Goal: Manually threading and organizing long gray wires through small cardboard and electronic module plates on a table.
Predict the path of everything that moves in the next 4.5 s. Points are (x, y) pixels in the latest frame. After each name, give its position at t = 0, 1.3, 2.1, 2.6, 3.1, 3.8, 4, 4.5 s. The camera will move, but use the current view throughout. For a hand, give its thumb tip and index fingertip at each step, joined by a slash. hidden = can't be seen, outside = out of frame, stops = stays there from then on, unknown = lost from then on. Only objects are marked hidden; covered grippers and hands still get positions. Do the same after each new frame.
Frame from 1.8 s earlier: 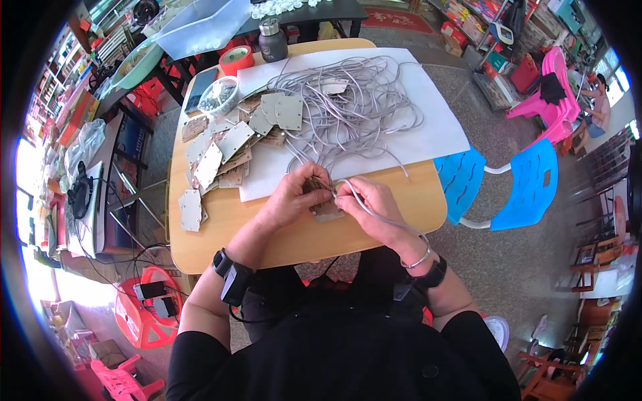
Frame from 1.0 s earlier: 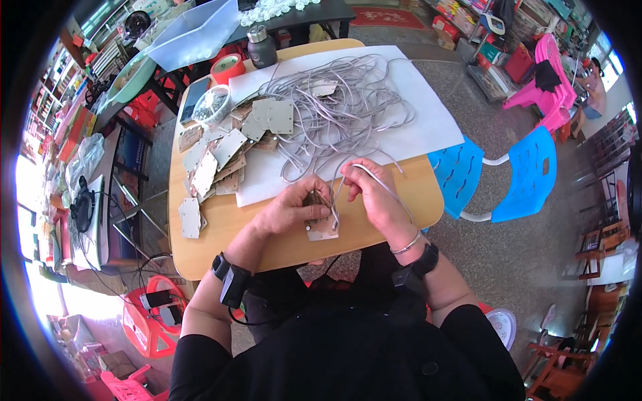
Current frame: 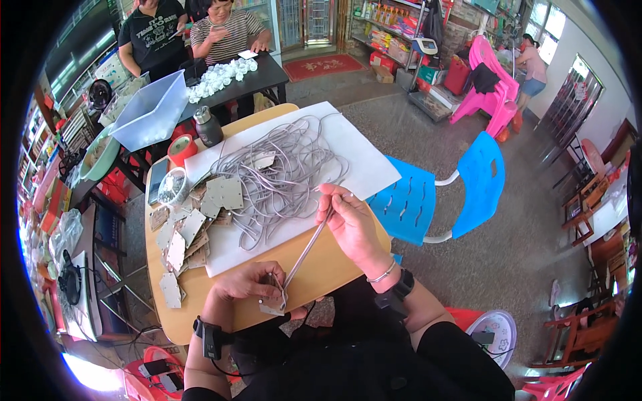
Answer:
small perforated cardboard plate assembly: (272, 299) (278, 251) (286, 257) (279, 256) (278, 239) (291, 259) stops
long gray cord: (311, 243) (291, 241) (289, 245) (268, 244) (264, 264) (290, 220) (300, 213) (303, 239)
left hand: (280, 296)/(281, 285) (257, 242)/(270, 237) (275, 253)/(289, 249) (276, 250)/(285, 249) (261, 237)/(275, 231) (272, 252)/(284, 253) stops
right hand: (337, 198)/(324, 180) (295, 249)/(297, 243) (303, 250)/(302, 244) (272, 242)/(273, 237) (282, 281)/(270, 276) (302, 166)/(294, 169) (329, 142)/(317, 138) (312, 173)/(308, 172)

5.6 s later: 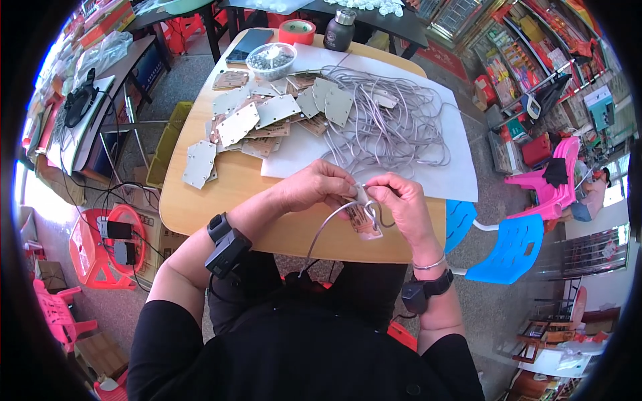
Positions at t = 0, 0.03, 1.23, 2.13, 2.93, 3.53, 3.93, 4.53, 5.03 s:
small perforated cardboard plate assembly: (364, 218) (364, 217) (360, 224) (352, 221) (351, 221) (350, 224) (350, 222) (354, 219) (358, 223)

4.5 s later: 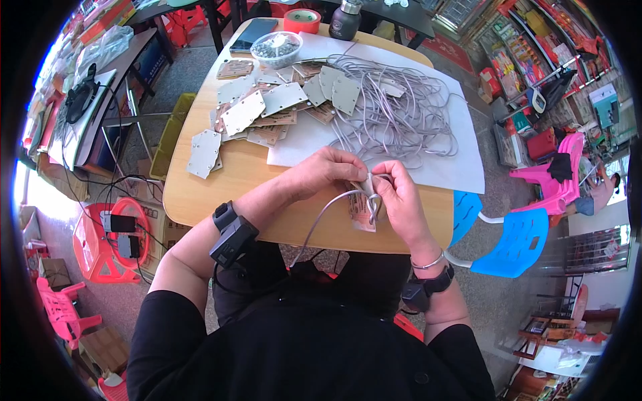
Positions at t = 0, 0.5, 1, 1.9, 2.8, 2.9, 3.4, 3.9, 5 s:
right hand: (377, 176)/(374, 175) (377, 181)/(374, 178) (374, 182)/(371, 182) (377, 181)/(377, 177) (377, 181)/(371, 180) (377, 180)/(372, 177) (376, 179)/(371, 181) (380, 172)/(374, 179) (430, 152)/(431, 136)

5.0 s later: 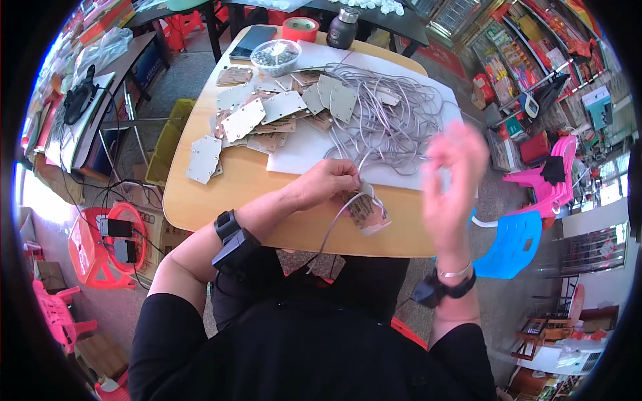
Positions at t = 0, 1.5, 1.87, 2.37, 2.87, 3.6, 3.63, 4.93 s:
small perforated cardboard plate assembly: (366, 212) (366, 175) (365, 174) (362, 172) (357, 170) (375, 198) (377, 199) (362, 189)
long gray cord: (364, 193) (360, 173) (359, 172) (359, 170) (360, 165) (399, 171) (373, 183) (368, 196)
left hand: (358, 183)/(358, 188) (352, 160)/(352, 165) (352, 159)/(351, 164) (352, 158)/(352, 162) (354, 161)/(352, 165) (360, 178)/(359, 177) (361, 176)/(361, 176) (353, 162)/(365, 166)
right hand: (427, 159)/(427, 144) (361, 183)/(364, 190) (362, 179)/(362, 189) (360, 177)/(360, 184) (360, 171)/(365, 175) (474, 195)/(468, 170) (463, 187)/(464, 164) (371, 217)/(385, 227)

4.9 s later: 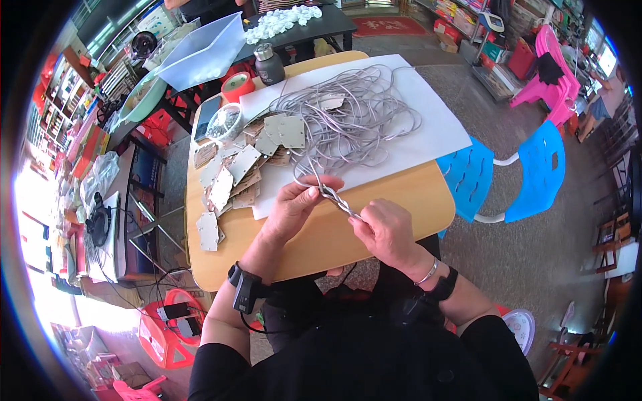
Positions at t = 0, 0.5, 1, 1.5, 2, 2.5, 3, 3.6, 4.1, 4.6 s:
small perforated cardboard plate assembly: (334, 199) (326, 208) (309, 275) (315, 272) (328, 261) (333, 260) (330, 230) (326, 246) hidden hidden
long gray cord: (341, 204) (331, 208) (348, 237) (352, 236) (341, 217) (347, 227) (346, 220) (345, 223) (341, 222) (339, 223)
left hand: (312, 181)/(328, 179) (312, 180)/(322, 183) (349, 248)/(353, 232) (340, 246)/(343, 235) (342, 238)/(348, 226) (351, 236)/(349, 229) (346, 221)/(348, 219) (344, 227)/(349, 228) (343, 222)/(348, 221) (340, 221)/(341, 218)
right hand: (354, 221)/(370, 224) (339, 229)/(352, 224) (345, 261)/(334, 218) (366, 241)/(364, 227) (353, 224)/(353, 216) (356, 227)/(353, 221) (353, 219)/(352, 215) (352, 230)/(348, 224) (351, 226)/(350, 221) (350, 222)/(348, 219)

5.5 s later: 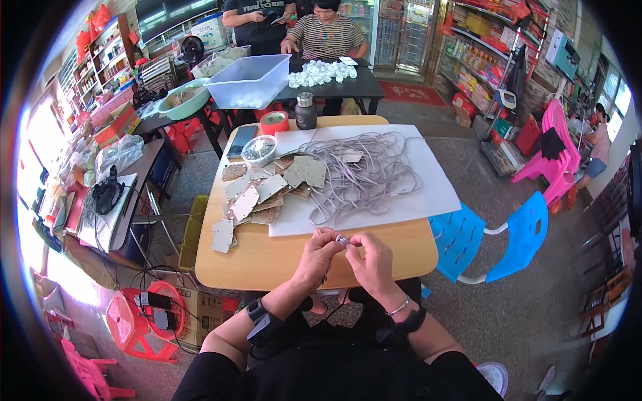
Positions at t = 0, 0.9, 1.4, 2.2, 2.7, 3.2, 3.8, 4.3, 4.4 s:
small perforated cardboard plate assembly: (327, 267) (335, 264) (343, 267) (337, 265) (330, 270) (338, 272) (339, 281) (347, 287) (346, 285)
long gray cord: (342, 241) (345, 244) (353, 239) (357, 236) (361, 239) (358, 243) (354, 252) (363, 251) (358, 242)
left hand: (343, 243)/(344, 242) (340, 239)/(349, 240) (349, 240)/(353, 234) (346, 233)/(350, 236) (349, 238)/(354, 241) (349, 245)/(357, 260) (347, 246)/(354, 262) (363, 251)/(366, 270) (357, 248)/(363, 265)
right hand: (350, 245)/(355, 243) (357, 240)/(357, 234) (358, 240)/(361, 232) (357, 239)/(361, 233) (372, 231)/(368, 234) (371, 221)/(369, 225) (363, 233)/(355, 239) (364, 204)/(357, 211) (361, 208)/(353, 213)

